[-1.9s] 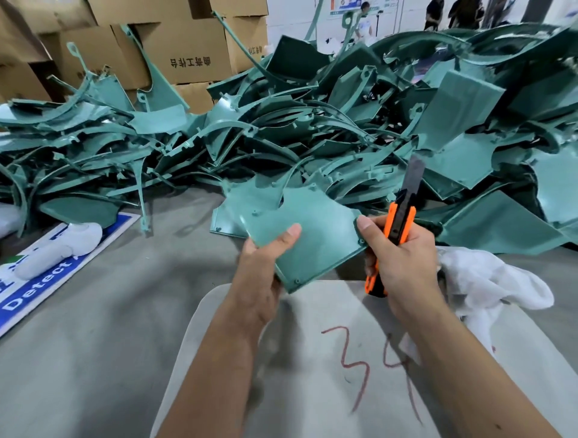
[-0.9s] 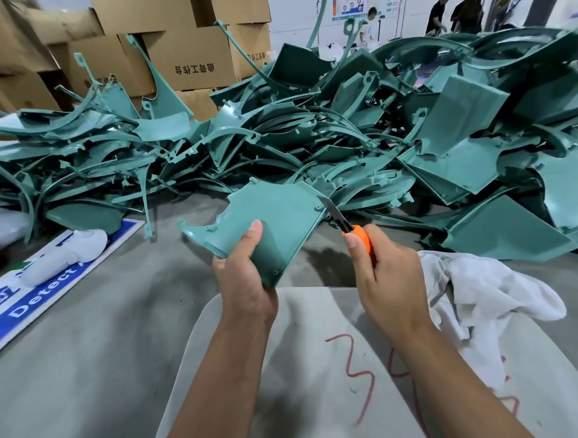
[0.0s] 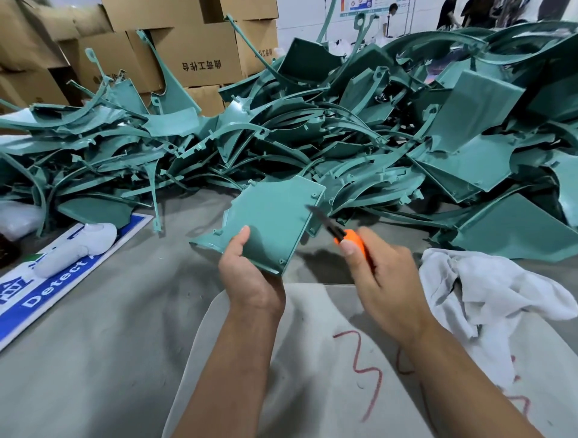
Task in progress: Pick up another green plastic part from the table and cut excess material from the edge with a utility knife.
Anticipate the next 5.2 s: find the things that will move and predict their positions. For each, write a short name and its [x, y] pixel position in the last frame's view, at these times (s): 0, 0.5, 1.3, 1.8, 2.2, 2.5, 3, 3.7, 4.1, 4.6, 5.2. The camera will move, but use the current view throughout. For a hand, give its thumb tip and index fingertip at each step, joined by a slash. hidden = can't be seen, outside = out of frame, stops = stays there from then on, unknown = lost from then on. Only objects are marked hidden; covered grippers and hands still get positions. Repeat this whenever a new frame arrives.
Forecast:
green plastic panel with a long curved arm: [269, 219] [297, 226] [287, 225] [284, 225] [283, 225] [287, 226] [298, 231] [282, 225] [273, 211] [253, 206] [330, 209]
orange and black utility knife: [350, 240] [403, 230] [375, 230] [365, 236] [364, 233] [395, 239] [400, 239] [365, 234] [342, 252] [330, 282] [407, 234]
left hand: [252, 228]/[256, 212] [279, 228]/[277, 210] [264, 231]/[268, 211] [263, 231]/[263, 211] [260, 232]/[261, 210] [261, 231]/[264, 210] [279, 234]/[263, 224] [261, 233]/[247, 216] [258, 224]/[247, 213] [242, 219]/[235, 212] [309, 224]/[306, 210]
right hand: [345, 239]/[355, 263] [367, 220]/[364, 221] [368, 225]/[374, 256] [363, 228]/[364, 259] [362, 229]/[358, 260] [388, 208]/[364, 230] [365, 229]/[369, 251] [362, 228]/[366, 261] [334, 251]/[355, 276] [310, 284]/[340, 299] [374, 217]/[371, 228]

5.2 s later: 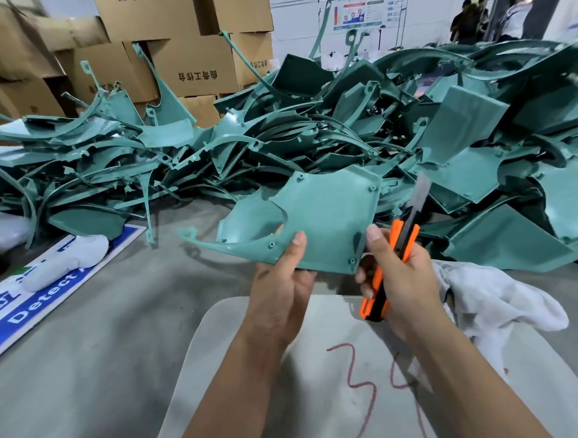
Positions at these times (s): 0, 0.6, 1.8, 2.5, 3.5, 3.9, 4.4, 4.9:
green plastic panel with a long curved arm: [323, 221] [344, 274] [301, 255] [297, 254] [257, 239] [243, 242] [285, 251] [286, 223]
orange and black utility knife: [398, 247] [412, 243] [370, 241] [372, 247] [338, 278] [352, 286] [346, 255] [351, 251]
left hand: [302, 236]/[300, 222] [278, 227]/[326, 242] [283, 255]/[290, 242] [279, 252]/[289, 241] [243, 254]/[240, 250] [228, 257]/[235, 247] [265, 249]/[274, 241] [297, 231]/[311, 229]
right hand: [366, 230]/[364, 240] [372, 235]/[373, 250] [370, 233]/[371, 263] [364, 239]/[372, 263] [339, 259]/[348, 295] [354, 254]/[359, 302] [340, 252]/[334, 256] [346, 250]/[343, 261]

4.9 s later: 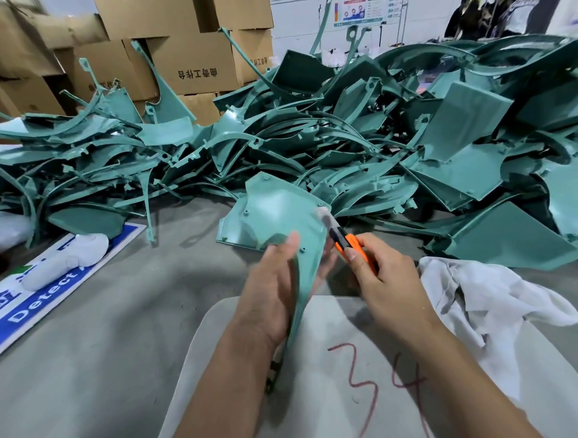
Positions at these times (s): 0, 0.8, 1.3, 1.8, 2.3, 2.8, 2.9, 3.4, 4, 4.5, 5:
green plastic panel with a long curved arm: [287, 221] [257, 231] [234, 239] [210, 243] [205, 236] [236, 239] [238, 239] [218, 225] [240, 216] [258, 209] [240, 206]
orange and black utility knife: [353, 249] [324, 270] [310, 293] [307, 319] [355, 260] [388, 268] [402, 267] [395, 283] [356, 255] [339, 255] [360, 250]
left hand: [299, 230]/[312, 227] [261, 226]/[281, 245] [224, 229]/[253, 235] [199, 231]/[229, 233] [219, 223]/[236, 242] [257, 221]/[286, 230] [268, 223]/[288, 230] [263, 223]/[258, 205] [265, 235]/[276, 234] [286, 230]/[298, 224] [269, 225]/[272, 219]
right hand: [348, 249]/[345, 260] [316, 272]/[310, 270] [304, 297]/[290, 293] [305, 328]/[285, 314] [312, 282]/[327, 256] [368, 233]/[358, 225] [387, 224]/[375, 222] [370, 248]/[364, 248] [347, 247]/[348, 252] [334, 256]/[328, 263] [355, 249]/[355, 263]

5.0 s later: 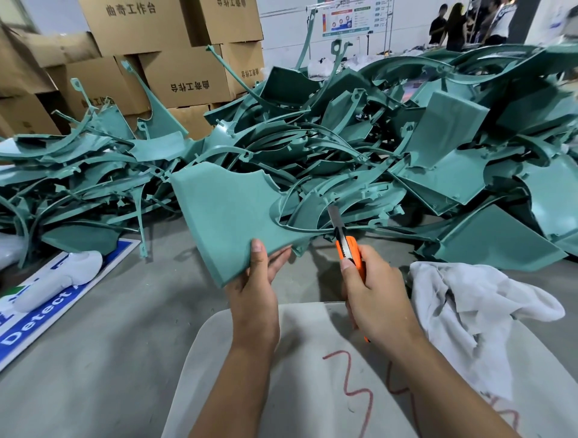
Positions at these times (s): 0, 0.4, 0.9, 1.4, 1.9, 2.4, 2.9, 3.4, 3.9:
green plastic panel with a long curved arm: [230, 219] [219, 219] [211, 224] [191, 224] [187, 246] [180, 241] [181, 242] [158, 249] [204, 228]
orange and black utility knife: [350, 257] [368, 249] [387, 240] [378, 240] [358, 245] [360, 250] [352, 259] [344, 276] [340, 283]
left hand: [259, 238]/[263, 231] [246, 240]/[247, 222] [237, 244]/[224, 220] [210, 244]/[215, 238] [225, 252]/[221, 244] [232, 248]/[220, 243] [231, 247]/[224, 238] [199, 251]/[204, 234] [234, 244]/[258, 232]
right hand: [346, 257]/[346, 270] [364, 252]/[368, 258] [380, 245]/[385, 240] [367, 243]/[368, 236] [354, 247]/[349, 245] [356, 256]/[357, 216] [351, 267]/[343, 226] [339, 281]/[316, 243] [373, 266]/[359, 263]

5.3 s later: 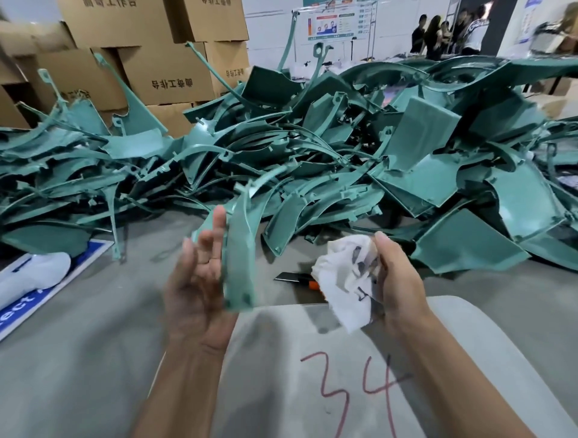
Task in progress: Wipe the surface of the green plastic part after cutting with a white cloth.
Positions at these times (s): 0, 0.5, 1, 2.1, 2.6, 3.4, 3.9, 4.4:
green plastic panel with a long curved arm: [238, 248] [300, 274] [302, 304] [303, 296] [277, 275] [277, 253] [289, 239] [328, 261]
white cloth: [348, 278] [357, 255] [337, 248] [346, 280] [331, 277] [337, 272] [313, 297] [375, 269]
left hand: [206, 233]/[221, 214] [277, 274]/[253, 244] [280, 254]/[279, 228] [296, 257]/[266, 216] [255, 241]/[222, 213] [244, 242]/[242, 230] [265, 241]/[263, 231] [330, 303]/[332, 257]
right hand: [362, 244]/[333, 260] [344, 258]/[355, 250] [345, 246]/[351, 234] [325, 245]/[322, 263] [306, 272]/[331, 287] [351, 241]/[335, 253] [319, 255]/[309, 257] [378, 227]/[357, 236]

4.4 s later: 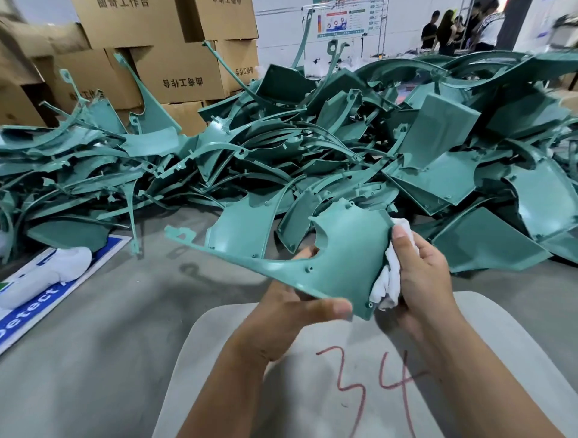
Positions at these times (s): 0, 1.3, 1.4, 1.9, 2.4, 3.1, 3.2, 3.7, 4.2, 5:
green plastic panel with a long curved arm: [345, 257] [331, 318] [327, 313] [311, 310] [333, 274] [293, 254] [276, 251] [238, 254] [272, 260] [327, 250]
white cloth: [392, 266] [368, 279] [366, 277] [368, 283] [380, 267] [354, 268] [341, 272] [344, 302] [383, 290] [367, 284]
left hand: [349, 299]/[350, 254] [314, 267]/[309, 268] [308, 265]/[301, 266] [300, 284]/[311, 284] [293, 230]/[292, 233] [255, 247]/[261, 243] [238, 250]/[244, 246] [209, 261]/[211, 256] [241, 266]/[243, 263] [295, 265]/[291, 249]
right hand: [395, 225]/[373, 233] [345, 265]/[355, 280] [345, 261]/[355, 277] [358, 242]/[341, 270] [370, 228]/[346, 242] [327, 232]/[344, 252] [318, 246]/[337, 262] [339, 280]/[355, 298] [374, 258]/[380, 287] [356, 259]/[338, 252]

